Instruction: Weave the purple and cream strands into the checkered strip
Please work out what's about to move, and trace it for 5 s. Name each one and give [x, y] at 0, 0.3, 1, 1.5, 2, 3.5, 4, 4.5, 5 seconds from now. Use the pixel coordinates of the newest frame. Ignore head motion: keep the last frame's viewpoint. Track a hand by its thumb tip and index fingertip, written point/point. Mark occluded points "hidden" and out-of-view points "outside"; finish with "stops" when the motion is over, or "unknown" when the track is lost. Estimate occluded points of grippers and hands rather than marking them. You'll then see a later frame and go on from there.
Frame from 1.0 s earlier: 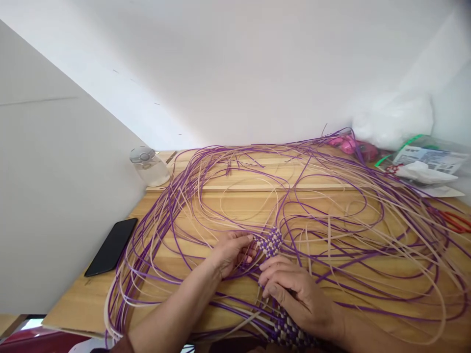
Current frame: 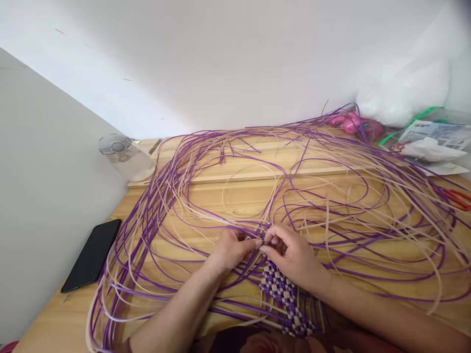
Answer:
long cream strand: hidden hidden [223, 218] [228, 222] [234, 206] [238, 216] [265, 195] [296, 170] [260, 224]
left hand: [266, 243]/[265, 236] [261, 246]/[262, 240] [260, 243]/[265, 237] [263, 238]/[262, 239] [265, 235]/[258, 239] [261, 239]/[256, 237] [261, 237]/[255, 239] [260, 240]/[257, 238] [261, 240]/[261, 237]
right hand: [265, 245]/[268, 243] [263, 244]/[266, 238] [257, 236]/[256, 221] [255, 227]/[253, 225] [254, 221]/[255, 223] [256, 237]/[240, 226] unknown

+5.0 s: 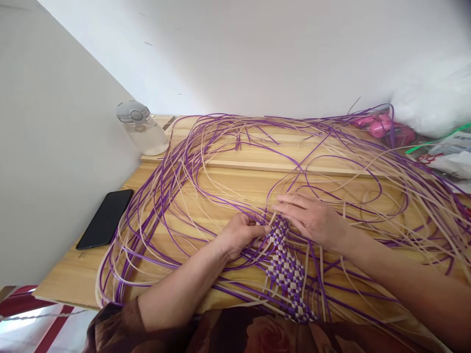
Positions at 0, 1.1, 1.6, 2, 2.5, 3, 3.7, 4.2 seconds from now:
long cream strand: [277, 214] [276, 216] [276, 237] [271, 235] [265, 221] [261, 213] stops
right hand: [288, 212]/[275, 207] [285, 212]/[283, 215] [276, 226]/[275, 226] [273, 236]/[272, 232] [265, 217]/[266, 221] [267, 214]/[268, 216] [274, 214]/[258, 213] [270, 220]/[270, 227]

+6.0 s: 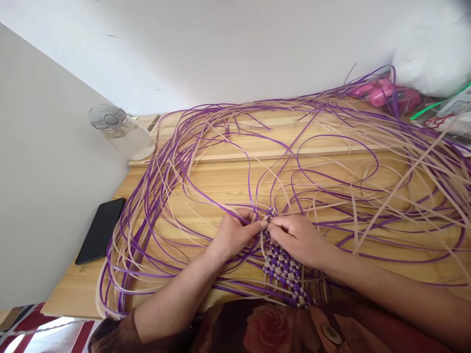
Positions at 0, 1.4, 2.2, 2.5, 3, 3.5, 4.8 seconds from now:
long cream strand: [265, 227] [353, 199] [284, 215] [294, 226] [284, 228] [265, 212] [238, 213]
right hand: [271, 224]/[282, 240] [351, 190]/[361, 193] [265, 215]/[267, 219] [302, 183]/[298, 183] [291, 234]/[293, 238] [267, 217]/[266, 217] [227, 213]/[244, 230]

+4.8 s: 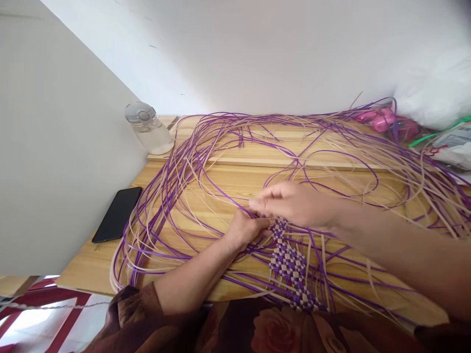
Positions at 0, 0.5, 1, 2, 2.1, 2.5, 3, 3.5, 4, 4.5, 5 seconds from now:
long cream strand: [258, 206] [259, 170] [253, 197] [255, 192] [255, 192] [229, 165] [264, 206] [251, 208] [255, 203] [267, 219] [267, 229]
left hand: [277, 219]/[270, 221] [279, 221]/[267, 222] [280, 221]/[267, 221] [278, 220]/[269, 221] [278, 220]/[270, 222] [280, 220]/[269, 221] [281, 220]/[269, 221] [279, 221]/[270, 213] [275, 213]/[270, 210] [277, 216]/[269, 221] [276, 216]/[267, 220]
right hand: [249, 205]/[261, 222] [263, 76]/[243, 110] [268, 212]/[272, 217] unknown

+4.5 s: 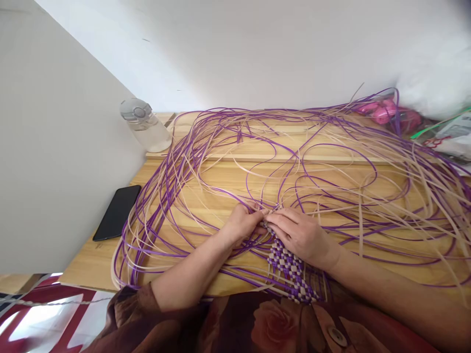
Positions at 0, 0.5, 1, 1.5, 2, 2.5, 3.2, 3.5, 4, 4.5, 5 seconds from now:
long cream strand: [266, 214] [266, 224] [268, 224] [267, 227] [267, 231] [269, 229] [276, 208] [294, 173] [263, 188] [302, 154] [284, 202]
left hand: [276, 211]/[268, 216] [275, 211]/[266, 215] [274, 210]/[266, 215] [280, 216]/[272, 219] [278, 217]/[272, 219] [279, 217]/[272, 220] [278, 213]/[276, 208] [279, 212]/[272, 216] [279, 212]/[278, 208] [280, 217]/[277, 213] [275, 221]/[276, 210]
right hand: [273, 225]/[265, 223] [273, 236]/[267, 233] [270, 230]/[274, 238] [271, 233]/[268, 236] [271, 239]/[273, 244] [270, 237]/[275, 244] [277, 209]/[281, 208] [296, 169]/[303, 170] [267, 189]/[262, 186] [309, 147]/[314, 138] [287, 208]/[292, 212]

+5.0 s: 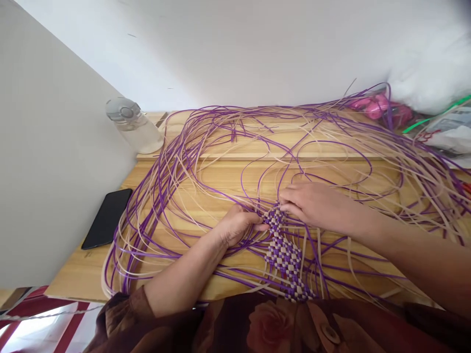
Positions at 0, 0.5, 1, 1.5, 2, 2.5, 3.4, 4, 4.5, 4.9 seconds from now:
long cream strand: [280, 201] [273, 198] [268, 206] [266, 207] [270, 205] [251, 206] [270, 203] [268, 208] [273, 205] [272, 207]
left hand: [271, 221]/[272, 210] [275, 218]/[272, 210] [277, 216]/[275, 212] [277, 218]/[275, 219] [275, 216]/[275, 217] [276, 217]/[266, 219] [277, 216]/[267, 212] [276, 208]/[272, 209] [277, 208]/[274, 209] [281, 213]/[273, 211]
right hand: [283, 207]/[288, 211] [277, 194]/[274, 201] [269, 204]/[263, 206] [264, 208]/[260, 209] [269, 205]/[264, 206] [263, 207]/[254, 214] [278, 199]/[279, 204] [270, 210]/[278, 223] [274, 214]/[287, 223] [274, 215]/[283, 226]

